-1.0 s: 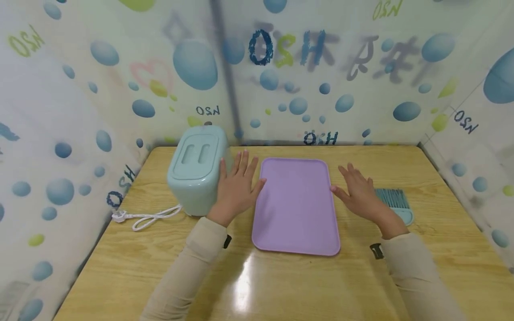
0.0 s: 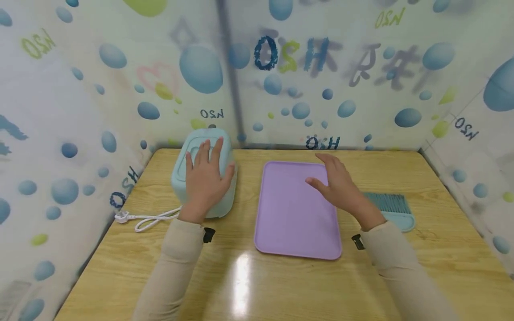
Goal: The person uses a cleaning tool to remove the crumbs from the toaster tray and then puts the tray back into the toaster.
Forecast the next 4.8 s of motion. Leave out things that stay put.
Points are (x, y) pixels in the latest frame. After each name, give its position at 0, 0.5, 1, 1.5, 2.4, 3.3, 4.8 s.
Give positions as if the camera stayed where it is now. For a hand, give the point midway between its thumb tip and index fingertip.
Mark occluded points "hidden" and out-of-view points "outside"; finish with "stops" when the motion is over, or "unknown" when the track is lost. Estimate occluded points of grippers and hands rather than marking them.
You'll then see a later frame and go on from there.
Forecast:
light blue toaster: (204, 173) (204, 173) (204, 173) (204, 173) (215, 175) (213, 174) (220, 180)
left hand: (223, 151) (193, 154) (179, 160) (179, 162) (179, 163) (178, 169) (197, 185)
right hand: (309, 168) (284, 173) (263, 177) (243, 178) (211, 184) (212, 186) (230, 187)

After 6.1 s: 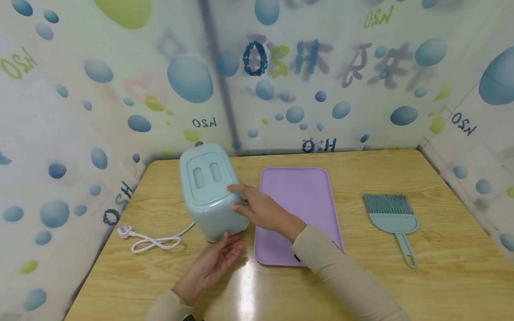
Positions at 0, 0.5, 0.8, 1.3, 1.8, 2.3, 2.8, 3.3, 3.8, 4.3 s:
left hand: (231, 235) (229, 233) (228, 233) (226, 233) (228, 238) (227, 242) stops
right hand: (226, 198) (226, 199) (224, 201) (215, 206) stops

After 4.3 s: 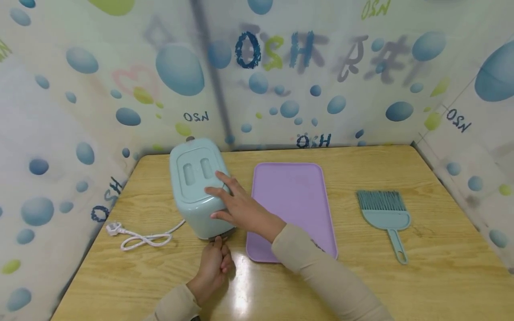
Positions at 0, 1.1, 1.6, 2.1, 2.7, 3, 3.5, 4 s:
metal crumb tray: (222, 236) (224, 241) (226, 247) (227, 250) (228, 253) (228, 255) (230, 258) (230, 259)
left hand: (217, 240) (217, 257) (220, 264) (222, 268) (226, 269) (223, 274) (227, 283) (228, 283)

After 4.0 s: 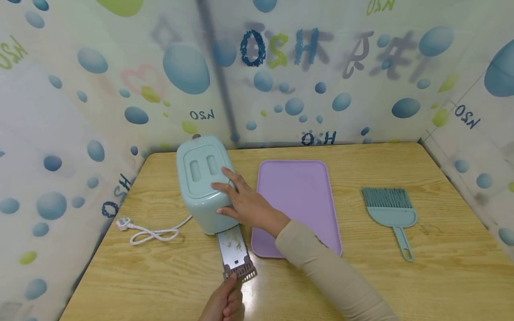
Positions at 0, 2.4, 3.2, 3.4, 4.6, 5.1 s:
metal crumb tray: (235, 254) hidden hidden (249, 268) (268, 255) (274, 251)
right hand: (211, 199) (210, 198) (214, 194) (221, 187) (299, 180) (328, 183)

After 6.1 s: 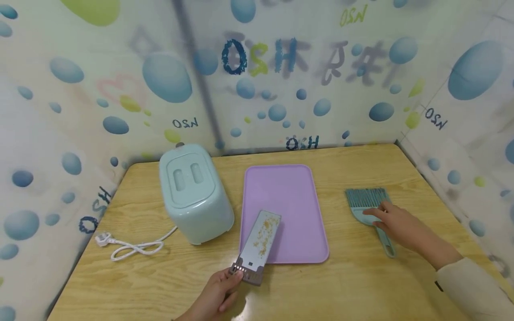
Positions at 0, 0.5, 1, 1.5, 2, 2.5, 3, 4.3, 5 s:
metal crumb tray: (259, 245) (258, 245) (255, 244) (255, 242) (256, 240) (256, 235) (258, 232) (252, 244) (251, 251)
teal hand brush: (369, 212) (369, 212) (371, 215) (366, 212) (369, 202) (361, 194) (332, 196) (268, 221) (267, 225)
left hand: (239, 278) (238, 276) (236, 274) (237, 272) (239, 269) (238, 263) (241, 259) (248, 250) (247, 252)
right hand: (364, 221) (379, 242) (383, 240) (374, 230) (375, 207) (370, 188) (347, 178) (279, 198) (266, 210)

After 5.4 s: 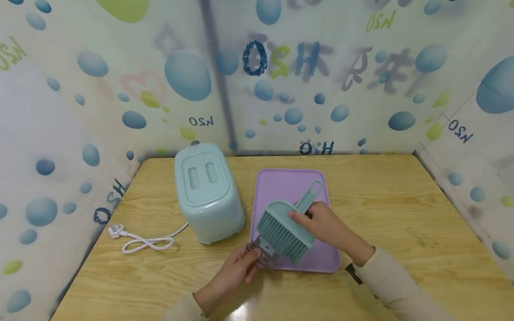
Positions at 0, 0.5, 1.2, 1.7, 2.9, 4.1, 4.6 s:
metal crumb tray: (264, 249) (271, 240) (273, 238) (272, 237) (263, 250) (272, 242) (272, 241)
teal hand brush: (290, 225) (295, 217) (303, 208) (306, 208) (289, 223) (301, 215) (305, 212)
left hand: (259, 254) (257, 252) (254, 254) (253, 252) (258, 245) (253, 245) (251, 245)
right hand: (290, 221) (297, 212) (310, 208) (309, 207) (291, 214) (302, 207) (308, 208)

